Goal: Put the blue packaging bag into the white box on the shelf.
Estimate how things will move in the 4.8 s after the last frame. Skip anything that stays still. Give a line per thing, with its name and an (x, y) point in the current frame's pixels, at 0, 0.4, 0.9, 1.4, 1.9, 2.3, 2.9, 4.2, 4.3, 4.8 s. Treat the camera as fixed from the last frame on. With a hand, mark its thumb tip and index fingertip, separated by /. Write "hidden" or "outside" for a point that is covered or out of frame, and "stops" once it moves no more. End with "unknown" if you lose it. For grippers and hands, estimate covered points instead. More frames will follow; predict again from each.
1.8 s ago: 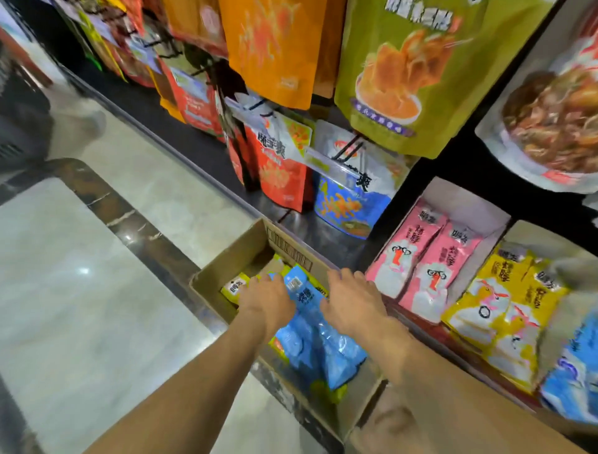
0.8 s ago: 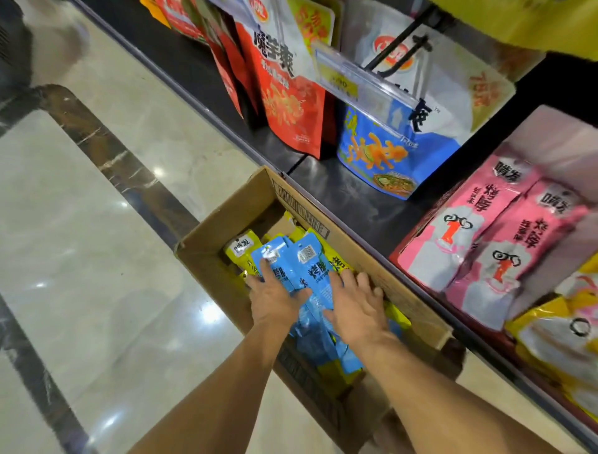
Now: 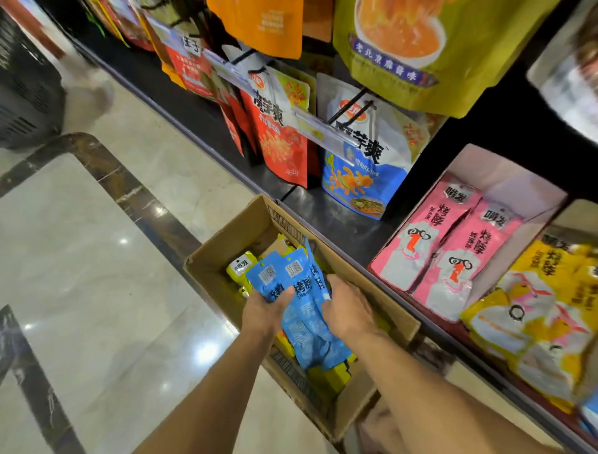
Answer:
blue snack packet: (290, 311) (270, 283) (301, 317) hidden hidden outside outside outside stops
blue snack packet: (322, 300) (338, 286) (419, 290) hidden hidden outside outside outside outside outside
left hand: (292, 291)/(286, 284) (274, 255)/(271, 253) (372, 239)/(292, 198) unknown
right hand: (328, 300)/(324, 289) (340, 285)/(337, 268) (420, 284)/(413, 246) unknown

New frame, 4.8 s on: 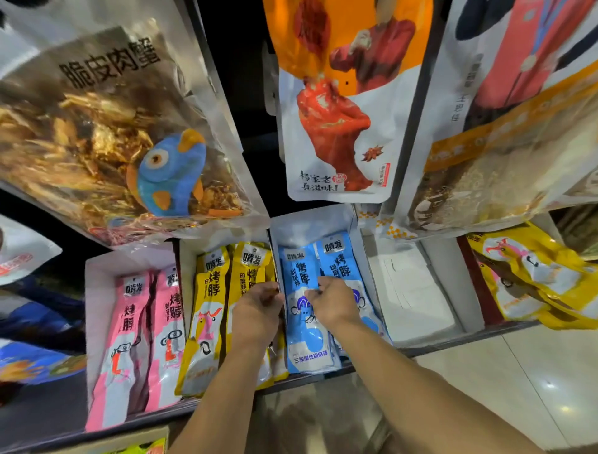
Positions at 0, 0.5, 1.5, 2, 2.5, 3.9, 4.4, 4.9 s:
blue snack packet: (349, 292) (340, 282) (340, 282) (340, 282) (340, 282) (340, 282) (340, 282) hidden
left hand: (281, 296)/(280, 288) (280, 302)/(264, 282) outside outside outside outside outside outside
right hand: (309, 291)/(320, 279) (305, 297)/(317, 275) outside outside outside outside outside (123, 342)/(109, 287)

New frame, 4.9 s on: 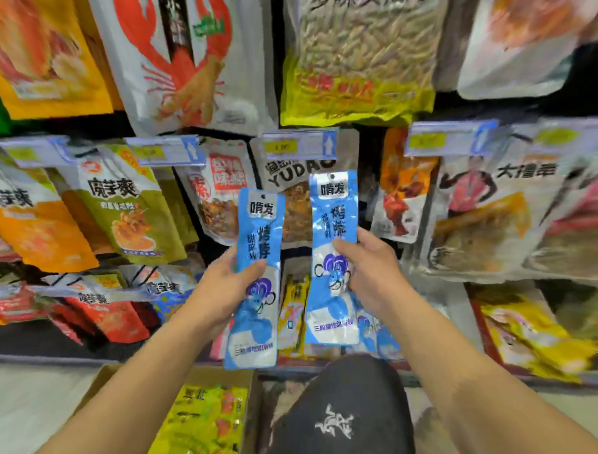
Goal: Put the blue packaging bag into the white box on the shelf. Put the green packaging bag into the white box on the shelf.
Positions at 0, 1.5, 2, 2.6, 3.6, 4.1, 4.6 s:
blue snack packet: (256, 279) (387, 321) (391, 322) (386, 303) stops
blue snack packet: (333, 258) (440, 347) (437, 347) (368, 315) (361, 311) stops
left hand: (263, 261)/(267, 249) (388, 311)/(381, 308) (395, 312)/(376, 302) (339, 301)/(337, 297) (314, 290)/(309, 275) (184, 318)/(175, 311) (125, 398)/(106, 411)
right hand: (334, 246)/(329, 234) (440, 336)/(436, 328) (436, 335)/(433, 328) (368, 307)/(367, 303) (337, 295)/(346, 288) (209, 299)/(219, 282) (154, 378)/(163, 352)

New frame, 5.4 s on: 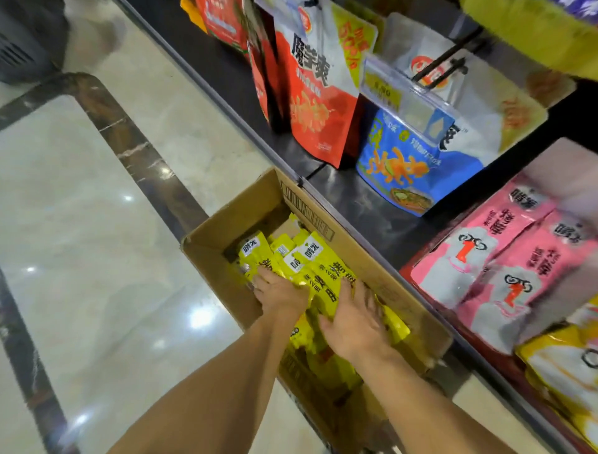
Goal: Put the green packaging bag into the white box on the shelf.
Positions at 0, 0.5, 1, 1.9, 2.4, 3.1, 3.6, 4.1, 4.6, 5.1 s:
green snack packet: (301, 295) (278, 283) (280, 276) hidden hidden hidden outside outside outside outside
green snack packet: (338, 286) (328, 305) (336, 297) hidden hidden hidden outside outside outside outside
left hand: (306, 284)/(254, 271) (294, 285)/(278, 261) (288, 265)/(279, 251) unknown
right hand: (320, 311)/(349, 274) (324, 315)/(348, 288) (312, 309)/(341, 285) unknown

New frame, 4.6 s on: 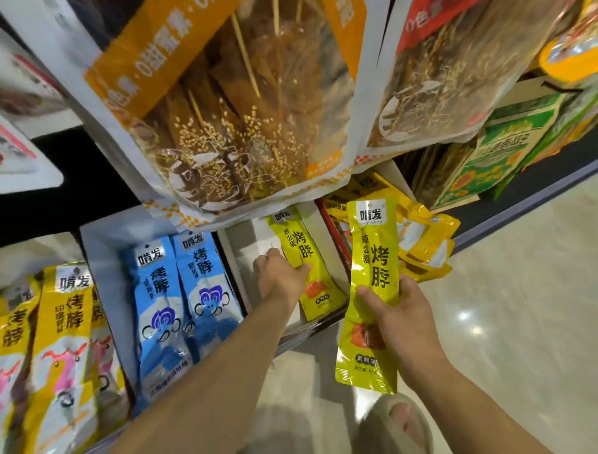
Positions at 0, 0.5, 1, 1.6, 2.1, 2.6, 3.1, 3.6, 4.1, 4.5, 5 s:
green snack packet: (304, 262) (295, 253) stops
green snack packet: (371, 295) (316, 286) (267, 275) (259, 275) (251, 268) stops
left hand: (307, 261)/(279, 252) (236, 271)/(212, 252) (228, 276)/(212, 248) (213, 282)/(211, 259) outside unknown
right hand: (359, 285)/(371, 275) (313, 275)/(308, 266) (252, 263)/(265, 250) (250, 275)/(274, 255) (65, 396)/(127, 307) unknown

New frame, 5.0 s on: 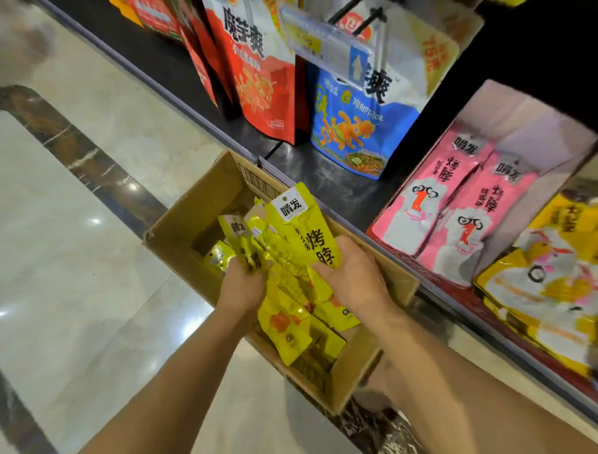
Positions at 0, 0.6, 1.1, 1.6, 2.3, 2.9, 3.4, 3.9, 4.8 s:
green snack packet: (264, 288) (395, 231) hidden hidden outside outside outside outside outside
green snack packet: (316, 255) outside hidden hidden hidden outside outside outside outside
left hand: (274, 263)/(273, 261) (419, 184)/(431, 138) unknown
right hand: (309, 262)/(323, 254) (565, 270)/(591, 235) unknown

